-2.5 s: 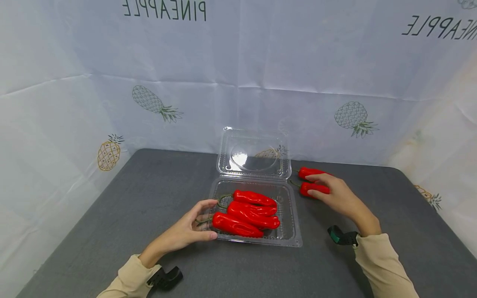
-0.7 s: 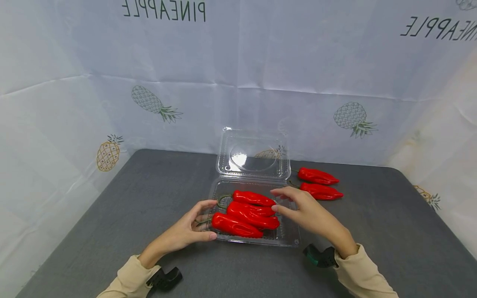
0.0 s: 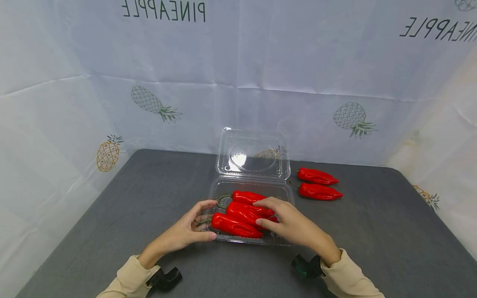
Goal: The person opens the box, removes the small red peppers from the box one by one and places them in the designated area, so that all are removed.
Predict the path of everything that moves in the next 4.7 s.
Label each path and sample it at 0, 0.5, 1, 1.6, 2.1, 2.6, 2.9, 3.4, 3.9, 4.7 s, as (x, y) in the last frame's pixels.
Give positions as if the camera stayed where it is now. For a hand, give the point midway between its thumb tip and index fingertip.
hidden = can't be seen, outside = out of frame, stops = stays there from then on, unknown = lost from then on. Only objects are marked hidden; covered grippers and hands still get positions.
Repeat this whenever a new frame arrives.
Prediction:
red pepper: (248, 214) (248, 214) (249, 215) (249, 214) (249, 216) (250, 216) (250, 217) (255, 212) (264, 207) (279, 202)
right hand: (256, 216) (248, 218) (247, 218) (248, 217) (249, 216) (249, 217) (248, 217) (252, 212) (259, 207) (275, 203)

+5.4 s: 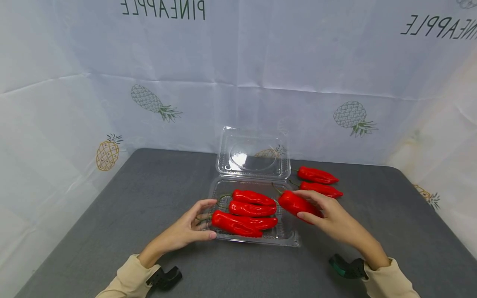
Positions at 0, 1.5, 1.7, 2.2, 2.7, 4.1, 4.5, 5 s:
red pepper: (299, 206) (323, 206) (322, 207) (322, 209) (321, 209) (324, 209) stops
right hand: (296, 206) (322, 207) (322, 209) (322, 211) (322, 209) (312, 205) (306, 207) (291, 212)

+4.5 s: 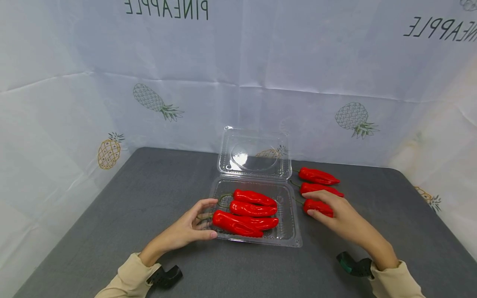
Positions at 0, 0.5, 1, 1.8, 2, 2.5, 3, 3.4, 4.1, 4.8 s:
long red pepper: (236, 224) (236, 224) (236, 224) (236, 224) (236, 224) (236, 224) (234, 222) (234, 220) (252, 214) (267, 212)
right hand: (307, 207) (292, 212) (271, 215) (243, 224) (239, 225) (231, 224) (227, 225) (228, 224) (244, 219) (261, 215)

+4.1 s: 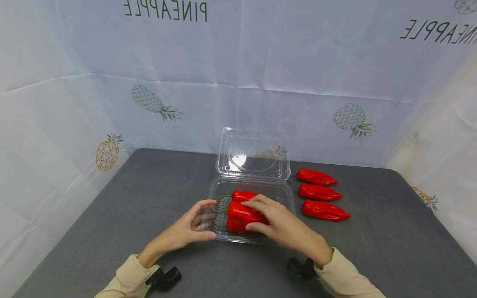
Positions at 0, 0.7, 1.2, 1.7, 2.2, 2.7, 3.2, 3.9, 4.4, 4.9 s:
long red pepper: (250, 214) (266, 212) (283, 214) (298, 219) (313, 227) (325, 230) (334, 231) (331, 234) (326, 233) (327, 234)
right hand: (243, 219) (260, 215) (276, 217) (293, 223) (308, 230) (320, 235) (330, 237) (326, 239) (321, 237) (325, 240)

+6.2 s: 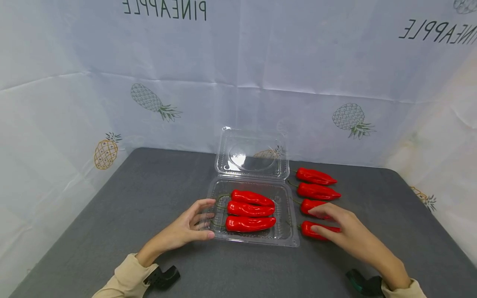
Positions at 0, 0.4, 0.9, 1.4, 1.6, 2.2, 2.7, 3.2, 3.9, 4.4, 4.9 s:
red pepper: (249, 224) (249, 224) (249, 224) (249, 224) (249, 224) (249, 224) (246, 227) (245, 228) (248, 225) (257, 215) (270, 203)
right hand: (311, 225) (299, 221) (283, 217) (265, 218) (258, 220) (248, 225) (243, 231) (243, 232) (247, 228) (257, 218) (269, 207)

